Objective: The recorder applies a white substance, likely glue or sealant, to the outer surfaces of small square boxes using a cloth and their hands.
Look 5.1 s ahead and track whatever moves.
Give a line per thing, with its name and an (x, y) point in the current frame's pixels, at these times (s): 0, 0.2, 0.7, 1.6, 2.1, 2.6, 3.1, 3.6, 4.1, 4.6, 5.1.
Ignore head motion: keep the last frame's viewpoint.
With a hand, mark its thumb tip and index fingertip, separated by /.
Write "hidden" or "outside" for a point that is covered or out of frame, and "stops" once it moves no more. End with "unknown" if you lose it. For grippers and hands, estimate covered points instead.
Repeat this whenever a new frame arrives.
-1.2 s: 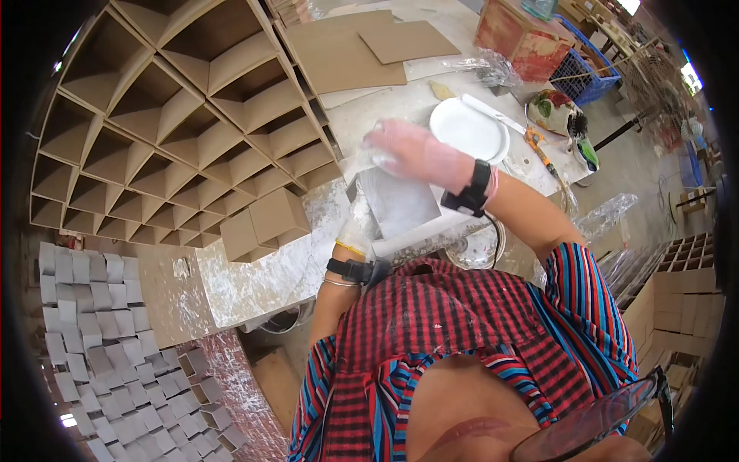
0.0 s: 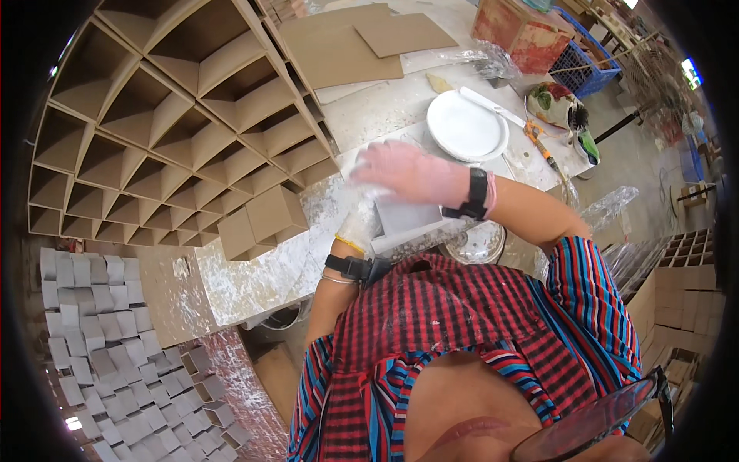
white-coated square box: (404, 215) (395, 202) (392, 204) (403, 212) (356, 192) (343, 202) (352, 201) (344, 221) (326, 248) (320, 293) (313, 302)
pale yellow sponge pad: (369, 185) (382, 157) (393, 148) (384, 139) (401, 144) (360, 220) (346, 251) (354, 162) (370, 211) (347, 323) (333, 339)
left hand: (369, 174)/(386, 171) (370, 178)/(384, 172) (356, 192)/(376, 185) (369, 197)/(386, 191) (347, 202)/(357, 185) (355, 204)/(362, 192) (341, 222)/(353, 211) (328, 234)/(335, 216) (301, 262)/(312, 241) (316, 298)/(321, 272) (309, 311)/(320, 291)
right hand: (380, 193)/(357, 182) (390, 169)/(371, 147) (400, 164)/(384, 138) (387, 145)/(376, 124) (402, 133)/(401, 119) (382, 215)/(356, 196) (355, 239)/(326, 234) (353, 157)/(340, 134) (372, 213)/(363, 183) (372, 314)/(348, 324) (345, 334)/(326, 342)

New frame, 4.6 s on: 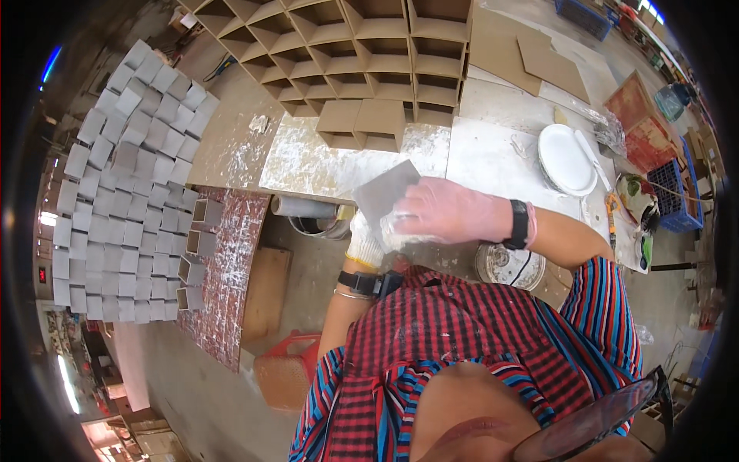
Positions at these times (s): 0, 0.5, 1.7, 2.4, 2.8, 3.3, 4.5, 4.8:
white-coated square box: (385, 199) (374, 202) (306, 252) (291, 239) (276, 241) (253, 264) (226, 304) (229, 289)
pale yellow sponge pad: (398, 229) (372, 240) (267, 248) (244, 196) (232, 226) (207, 236) (167, 252) (174, 247)
left hand: (380, 198)/(397, 184) (365, 207)/(386, 198) (278, 232)/(296, 215) (274, 252)/(282, 230) (258, 251)/(268, 230) (256, 274)/(251, 263) (224, 304)/(226, 299) (233, 292)/(236, 287)
right hand: (423, 237)/(401, 228) (385, 243)/(364, 237) (278, 252)/(262, 245) (250, 209)/(239, 190) (225, 236)/(234, 204) (214, 224)/(209, 223) (151, 285)/(152, 279) (162, 277)/(162, 271)

